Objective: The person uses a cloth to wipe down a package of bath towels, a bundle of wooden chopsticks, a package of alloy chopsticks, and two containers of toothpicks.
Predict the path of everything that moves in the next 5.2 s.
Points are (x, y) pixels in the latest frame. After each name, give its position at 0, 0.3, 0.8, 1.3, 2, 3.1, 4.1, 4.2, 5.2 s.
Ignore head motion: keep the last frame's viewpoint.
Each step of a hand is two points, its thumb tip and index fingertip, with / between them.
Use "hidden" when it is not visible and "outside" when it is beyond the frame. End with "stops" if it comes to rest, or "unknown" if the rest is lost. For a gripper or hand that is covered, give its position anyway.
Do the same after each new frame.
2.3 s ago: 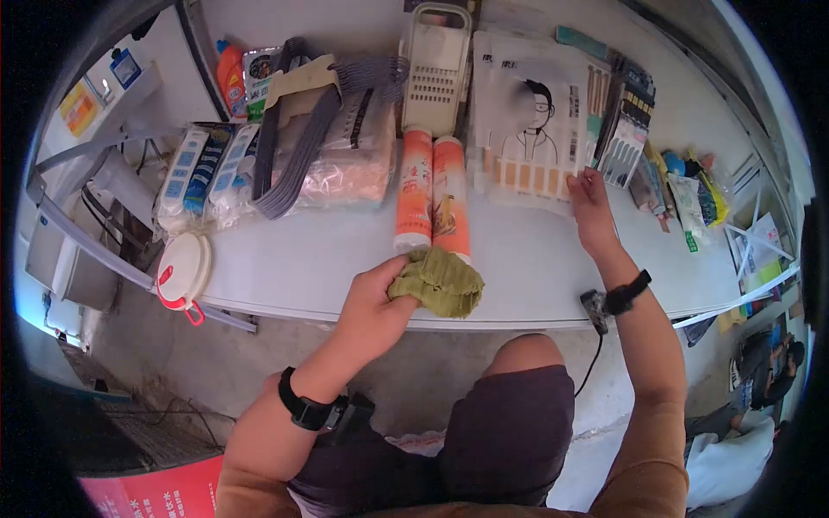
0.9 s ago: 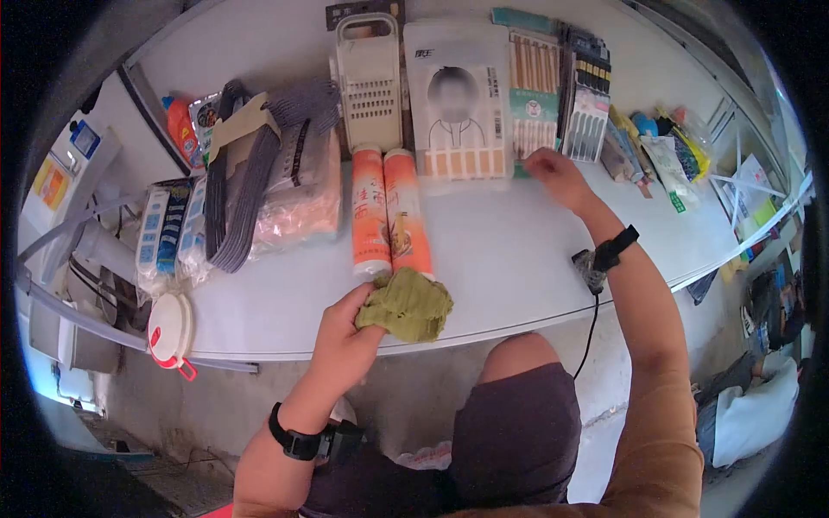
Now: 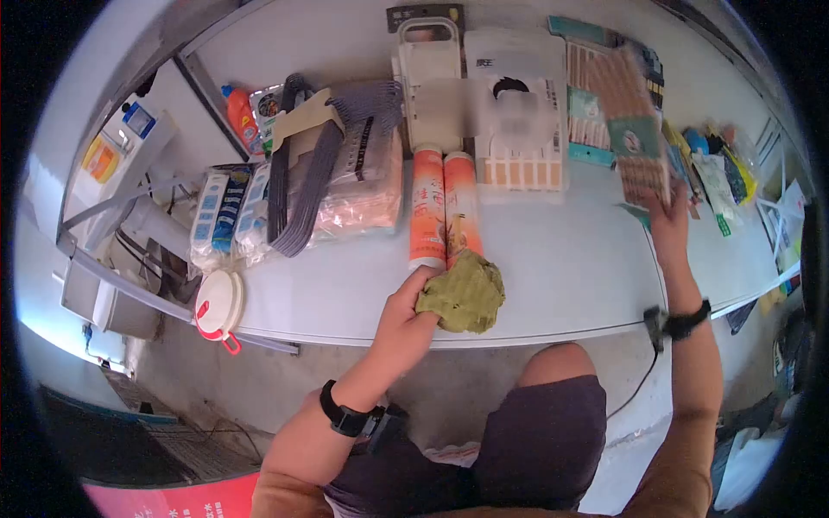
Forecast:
green cloth: (462, 293) (427, 244) hidden hidden hidden (291, 236) (318, 298) (310, 293) (375, 256)
teal pack of wooden chopsticks: (635, 136) (558, 172) (319, 281) (311, 290) (310, 300) (382, 293) (342, 276) (345, 276) (376, 356)
left hand: (437, 305)/(446, 281) (404, 271)/(423, 236) (303, 279)/(356, 237) (273, 273)/(324, 229) (221, 292)/(279, 227) (344, 271)/(313, 217) (368, 304)/(354, 258) (353, 295)/(344, 256) (404, 324)/(394, 246)
right hand: (651, 189)/(661, 178) (633, 247)/(634, 204) (447, 375)/(419, 305) (415, 366)/(370, 305) (425, 374)/(383, 315) (490, 327)/(418, 323) (430, 375)/(418, 287) (432, 369)/(425, 281) (424, 375)/(412, 343)

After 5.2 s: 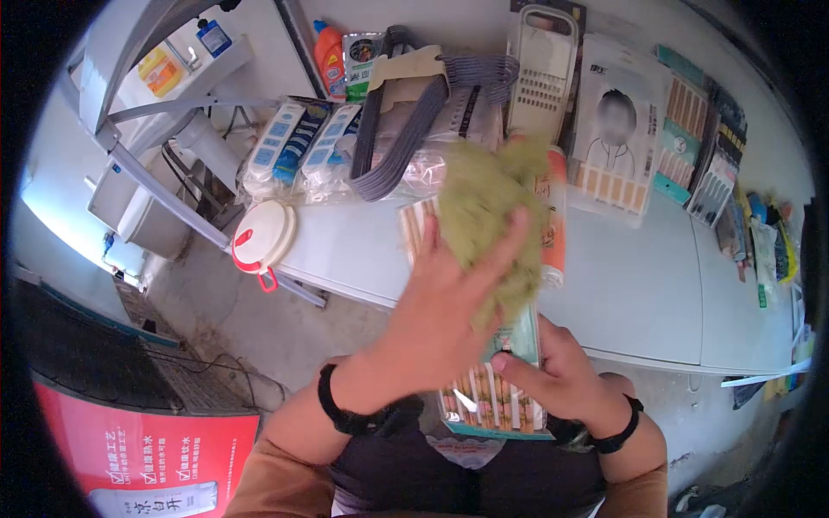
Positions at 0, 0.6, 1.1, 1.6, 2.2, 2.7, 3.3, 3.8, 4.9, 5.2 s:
green cloth: (492, 220) (483, 227) (529, 278) (488, 247) (476, 276) (479, 276) (532, 283) (537, 279) (542, 292) (545, 295)
teal pack of wooden chopsticks: (482, 330) (535, 286) (607, 232) (607, 245) (587, 215) (639, 263) (624, 337) (703, 161) (685, 139) (682, 133)
left hand: (498, 302)/(523, 214) (516, 315)/(508, 221) (551, 387)/(548, 260) (499, 322)/(524, 229) (520, 325)/(506, 243) (523, 299)/(520, 262) (531, 300)/(523, 265) (511, 266)/(518, 262) (526, 280)/(519, 278) (528, 284)/(523, 283)
right hand: (501, 362)/(493, 324) (538, 330)/(535, 290) (518, 369)/(548, 273) (549, 340)/(572, 258) (572, 336)/(608, 241) (676, 278)/(720, 224) (650, 339)/(657, 289) (706, 189)/(710, 184) (671, 203)/(681, 163) (684, 198)/(693, 166)

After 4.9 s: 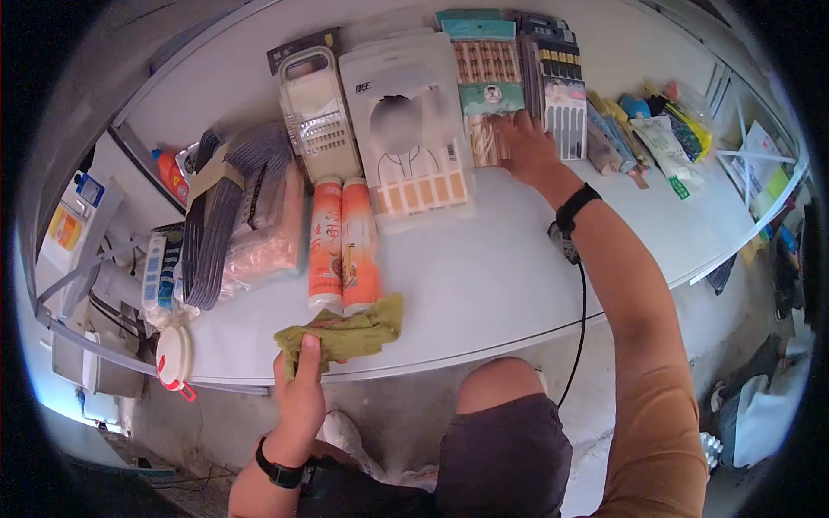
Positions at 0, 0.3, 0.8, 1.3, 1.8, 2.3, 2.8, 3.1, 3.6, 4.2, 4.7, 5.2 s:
green cloth: (343, 334) (347, 335) (348, 339) (343, 342) (340, 341) (210, 362) (207, 348) (222, 338) (230, 366) (216, 354) (206, 345) (149, 324)
pack of black and gold alloy chopsticks: (562, 93) (562, 93) (563, 95) (560, 104) (562, 200) (171, 391) (179, 368) (197, 348) (195, 355) (177, 390) (195, 370) (210, 354)
left hand: (310, 334)/(324, 328) (312, 337)/(328, 332) (315, 341)/(327, 331) (307, 339)/(330, 332) (301, 334)/(328, 330) (209, 346)/(263, 312) (209, 333)/(255, 313) (227, 323)/(262, 306) (235, 355)/(277, 326) (170, 331)/(201, 294) (220, 335)/(249, 310) (180, 353)/(167, 307)
right hand: (506, 162)/(497, 116) (522, 148)/(518, 110) (546, 146)/(588, 133) (565, 153)/(595, 145) (596, 243)/(594, 219) (318, 419)/(322, 350) (304, 409)/(304, 343) (320, 393)/(320, 337) (325, 389)/(319, 342) (327, 402)/(321, 367) (334, 392)/(332, 353) (333, 413)/(318, 360)

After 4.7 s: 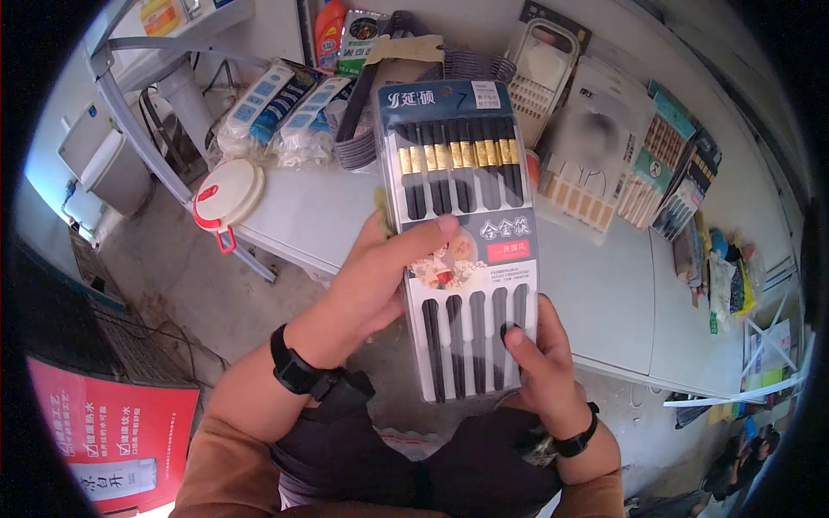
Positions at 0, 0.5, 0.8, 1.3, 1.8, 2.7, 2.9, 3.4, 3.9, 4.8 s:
green cloth: (382, 207) (352, 132) (499, 217) (364, 140) (339, 161) (372, 120) (422, 140) (383, 125) (456, 164) (426, 219)
pack of black and gold alloy chopsticks: (462, 240) (463, 231) (461, 203) (446, 240) (425, 256) (458, 246) (483, 240) (457, 239) (521, 223) (514, 233)
left hand: (444, 212)/(465, 206) (395, 200)/(390, 134) (514, 324)/(544, 239) (432, 226)/(413, 137) (401, 220)/(334, 142) (427, 204)/(401, 124) (462, 255)/(455, 166) (454, 232)/(434, 143) (489, 281)/(503, 196) (468, 242)/(478, 218)
right hand: (507, 332)/(504, 293) (496, 352)/(505, 294) (505, 349)/(513, 290) (482, 363)/(486, 305) (477, 373)/(479, 321) (501, 364)/(502, 308) (511, 355)/(511, 297) (495, 365)/(498, 303) (535, 340)/(539, 277) (510, 340)/(522, 285)

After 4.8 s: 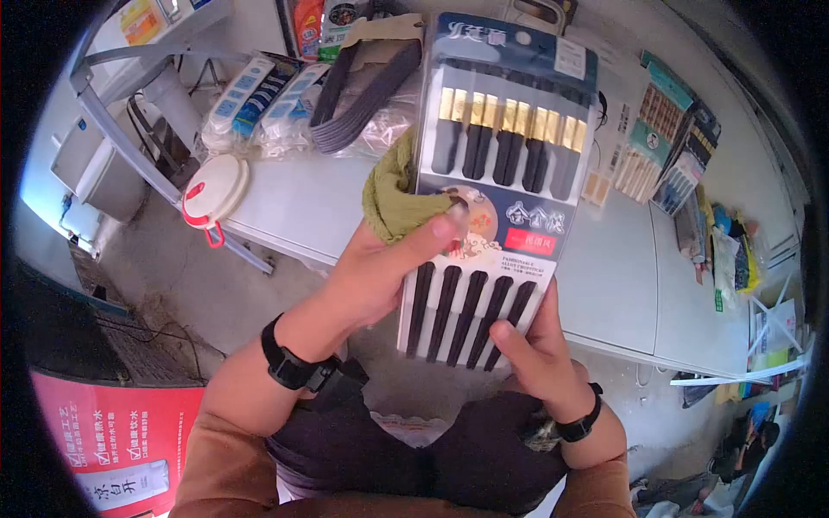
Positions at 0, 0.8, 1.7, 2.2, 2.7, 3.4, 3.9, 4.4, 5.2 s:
green cloth: (399, 197) (464, 221) (527, 289) (529, 304) (507, 316) (602, 271) (451, 361) (478, 328) (525, 250)
pack of black and gold alloy chopsticks: (496, 207) (549, 196) (535, 244) (563, 239) (518, 232) (506, 226) (447, 198) (435, 201) (454, 187)
left hand: (442, 218)/(457, 194) (451, 277)/(457, 199) (496, 366)/(539, 269) (516, 371)/(508, 237) (484, 279)/(489, 244) (488, 289)/(485, 224) (382, 184)/(462, 201) (382, 179)/(449, 190) (441, 215)/(439, 189)
right hand: (497, 322)/(510, 263) (536, 294)/(556, 249) (570, 295)/(509, 261) (523, 317)/(531, 257) (524, 310)/(524, 260) (628, 272)/(609, 238) (484, 394)/(436, 364) (504, 379)/(455, 346) (542, 310)/(543, 243)

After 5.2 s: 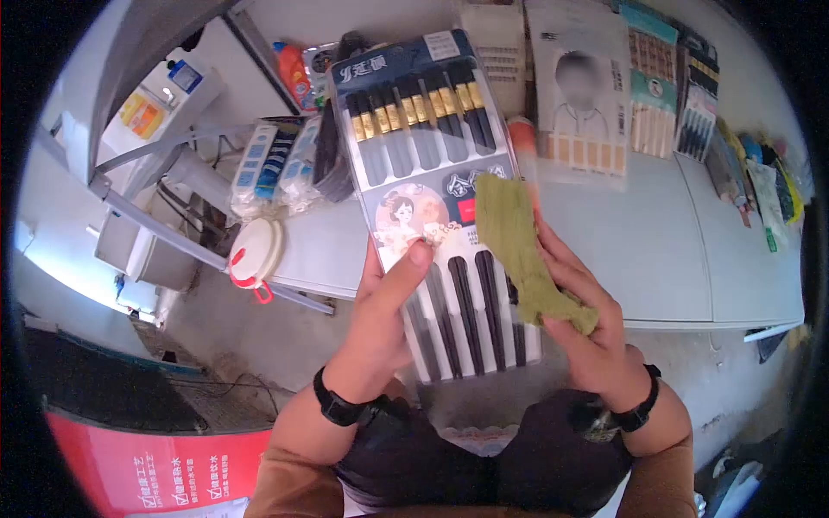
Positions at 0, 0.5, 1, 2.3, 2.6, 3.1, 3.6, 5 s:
green cloth: (522, 253) (516, 276) (595, 238) (649, 267) (669, 274) (607, 282) (617, 270) (716, 139)
pack of black and gold alloy chopsticks: (438, 210) (399, 203) (518, 243) (581, 254) (607, 256) (568, 202) (568, 189) (699, 110)
left hand: (423, 243)/(432, 213) (378, 227)/(397, 206) (490, 268)/(473, 218) (529, 277)/(511, 214) (545, 333)/(545, 258) (536, 282)/(507, 221) (533, 311)/(512, 229) (522, 291)/(527, 249)
right hand: (553, 311)/(541, 240) (533, 313)/(514, 255) (593, 267)/(597, 204) (639, 276)/(627, 245) (661, 273)/(649, 250) (601, 295)/(594, 269) (594, 294)/(602, 262) (704, 146)/(715, 147)

